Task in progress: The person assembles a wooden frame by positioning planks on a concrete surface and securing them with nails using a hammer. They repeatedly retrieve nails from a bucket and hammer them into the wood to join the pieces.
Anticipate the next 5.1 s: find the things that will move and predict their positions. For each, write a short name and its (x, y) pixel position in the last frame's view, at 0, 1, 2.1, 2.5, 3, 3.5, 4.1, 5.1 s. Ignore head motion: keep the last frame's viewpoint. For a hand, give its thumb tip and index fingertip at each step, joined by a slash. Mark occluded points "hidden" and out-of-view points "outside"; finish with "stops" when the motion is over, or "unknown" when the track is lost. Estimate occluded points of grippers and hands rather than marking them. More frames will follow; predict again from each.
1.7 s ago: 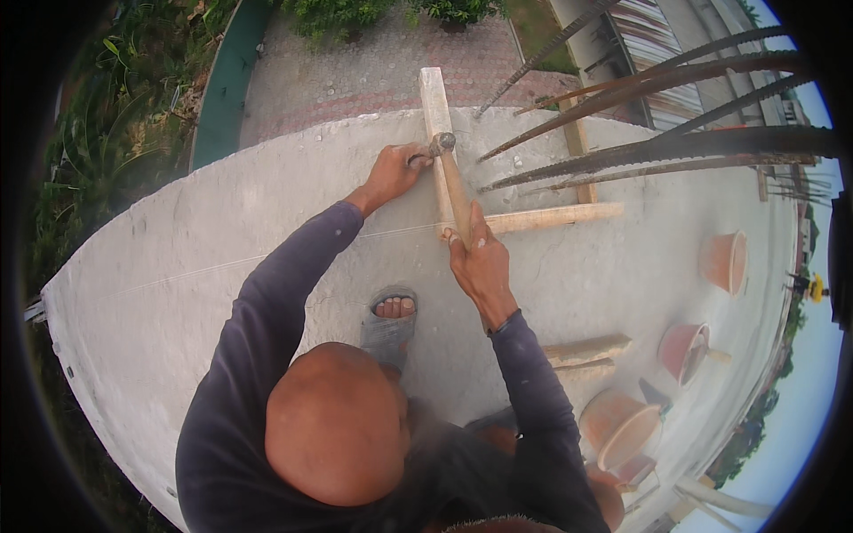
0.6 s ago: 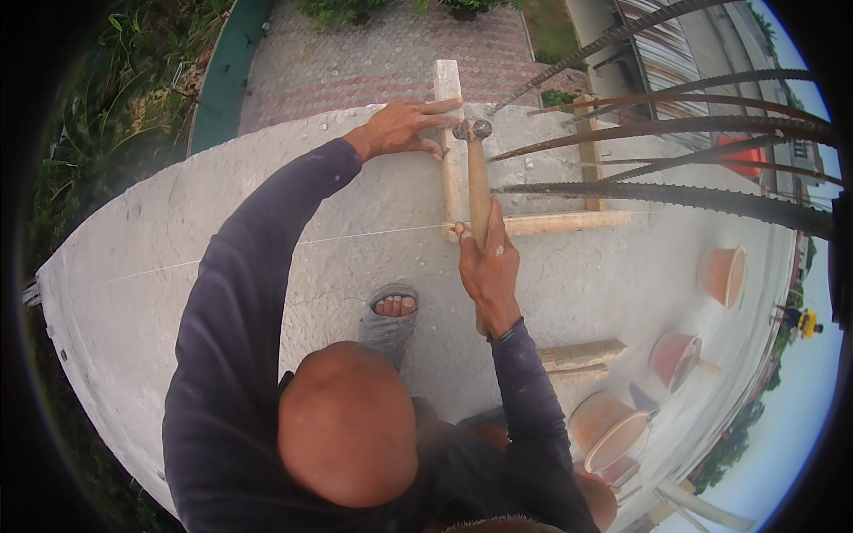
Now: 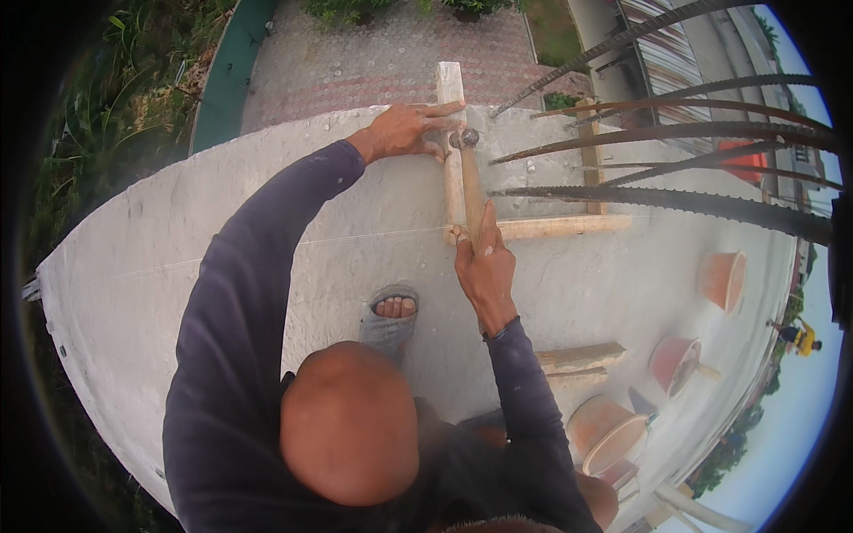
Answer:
wooden-handled hammer: (472, 197) (544, 397) (545, 445) stops
rectangular plywood board: hidden hidden (607, 448) (607, 448) (607, 448) (606, 440) (614, 442) (523, 383)
short narrow wooden batten: hidden hidden (608, 447) (611, 456) (635, 445) stops
left hand: (438, 159)/(464, 127) (381, 89)/(378, 77) (649, 449)/(651, 440) (593, 448)/(604, 433) (636, 416)/(643, 411) (602, 423)/(619, 418) (619, 429)/(625, 423) (562, 361)/(556, 338)
right hand: (461, 239)/(489, 202) (522, 416)/(530, 398) (577, 436)/(582, 440) (574, 435)/(578, 441) (574, 434)/(577, 441) (574, 433)/(578, 440) (575, 432)/(577, 440) (576, 477)/(581, 476)

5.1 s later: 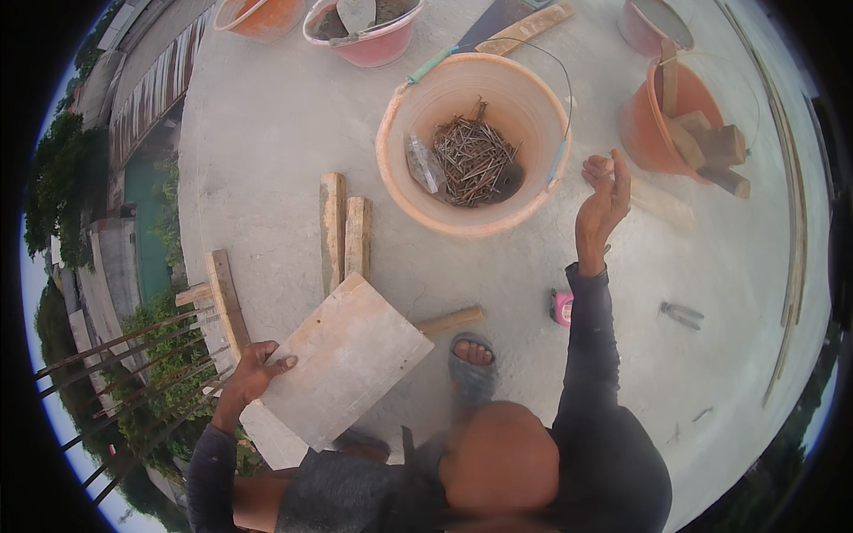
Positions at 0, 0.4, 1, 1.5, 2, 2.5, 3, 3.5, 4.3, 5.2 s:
rectangular plywood board: (344, 360) (386, 314) stops
left hand: (287, 353)/(281, 348) (337, 289)/(334, 273) (462, 157)/(464, 153) (433, 178)/(435, 174) (455, 155)/(454, 148) (442, 133)/(443, 126) (425, 154)/(424, 154) (432, 139)/(433, 142) (441, 142)/(448, 139) (439, 130)/(445, 130)
right hand: (604, 172)/(610, 151) (566, 181)/(575, 169) (540, 174)/(553, 164) (536, 174)/(551, 163) stops

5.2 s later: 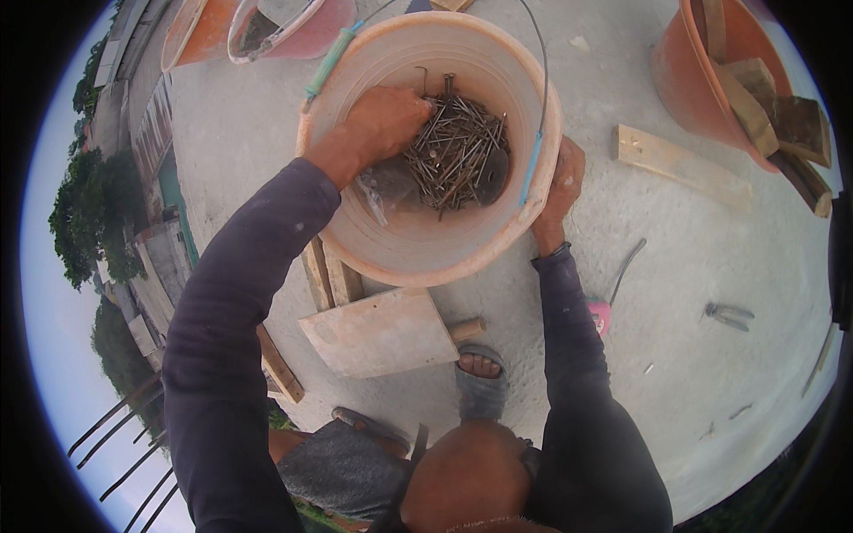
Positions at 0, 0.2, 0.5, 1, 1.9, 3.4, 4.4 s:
wooden-handled hammer: (460, 330) (460, 330) (460, 330) (460, 330) (397, 347) (382, 377) (307, 369)
rectangular plywood board: (380, 333) (380, 333) (380, 333) (380, 333) (315, 309) (309, 375) (309, 375)
small steel nail: hidden (430, 107) (436, 109) (298, 253) hidden (311, 343) (315, 342)
left hand: (404, 116)/(414, 113) (429, 111)/(428, 108) (427, 82)/(434, 97) (292, 231)/(309, 208) (287, 368)/(290, 357) (308, 333)/(307, 329) (312, 337)/(308, 333)
right hand: (537, 152)/(555, 133) (538, 152)/(554, 134) (536, 152)/(553, 134) (552, 184)/(570, 163) (461, 339)/(442, 317) (426, 397)/(425, 372) (351, 370)/(320, 348)

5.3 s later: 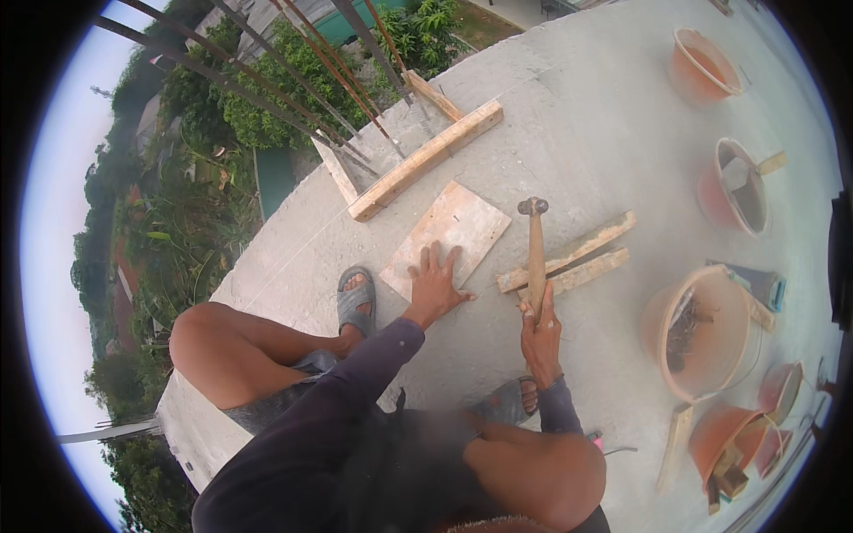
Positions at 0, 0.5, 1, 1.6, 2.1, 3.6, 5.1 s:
wooden-handled hammer: (536, 263) (554, 261) (599, 245) (643, 276) (621, 248) (567, 292) (546, 272)
rectangular plywood board: (446, 243) (437, 226) (367, 232) (88, 206) (232, 86) (382, 102) (384, 106)
small steel nail: (456, 213) (430, 199) hidden hidden hidden hidden hidden
left hand: (470, 299)/(453, 249) (417, 264)/(410, 232) (308, 226)/(299, 210) (75, 242)/(80, 203) (223, 92)/(224, 90) (372, 111)/(364, 109) (372, 114)/(369, 112)
right hand: (528, 306)/(553, 280) (544, 305)/(568, 278) (581, 291)/(603, 269) (616, 304)/(640, 291) (591, 271)/(623, 259) (528, 314)/(571, 308) (513, 309)/(550, 285)

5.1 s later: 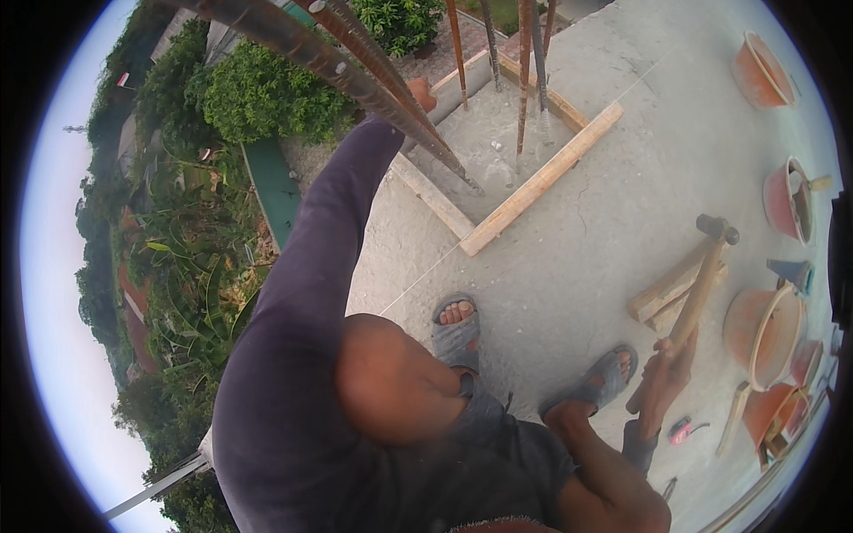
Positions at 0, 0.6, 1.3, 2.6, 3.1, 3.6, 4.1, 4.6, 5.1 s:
wooden-handled hammer: (690, 310) (674, 295) (666, 300) (714, 184) (629, 15) (503, 14) (468, 34) (464, 40) (469, 29)
rectangular plywood board: (450, 91) (454, 87) (441, 97) (477, 95) (467, 97) (462, 102) stops
left hand: (429, 100)/(421, 97) (432, 108)/(425, 101) (431, 109)/(425, 93) (462, 105)/(461, 102) (450, 119)/(454, 111) (447, 127)/(455, 119) (443, 134)/(453, 125) stops
right hand: (666, 349)/(691, 321) (653, 345)/(678, 319) (646, 345)/(669, 321) (713, 240)/(729, 203) (656, 52)/(650, 29) (532, 21)/(524, 10) (500, 32)/(480, 19) (487, 36)/(477, 26) (498, 36)/(498, 27)

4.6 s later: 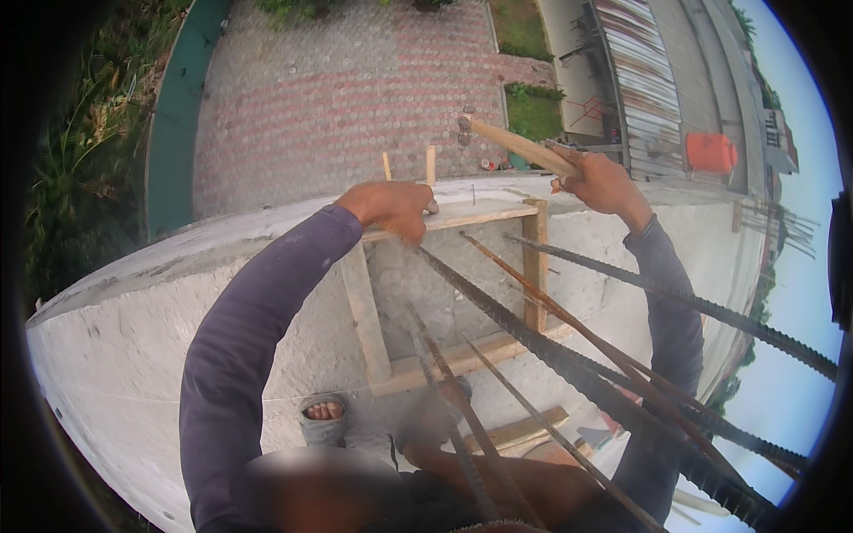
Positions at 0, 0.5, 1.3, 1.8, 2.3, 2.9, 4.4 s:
wooden-handled hammer: (530, 152) (547, 146) (552, 163) (546, 157) (545, 161) (557, 163) hidden
rectangular plywood board: (456, 215) (456, 213) (459, 217) (460, 215) (461, 210) (459, 207) (133, 287)
left hand: (407, 236)/(427, 211) (408, 232)/(423, 212) (417, 238)/(439, 221) (417, 231)/(442, 212) (417, 227)/(444, 206) (418, 225)/(424, 215) (125, 311)/(148, 292)
right hand: (557, 186)/(556, 152) (565, 198)/(570, 174) (577, 212)/(581, 177) (578, 206)/(579, 169) (575, 207)/(579, 169) (581, 211)/(585, 175) (605, 359)/(608, 369)

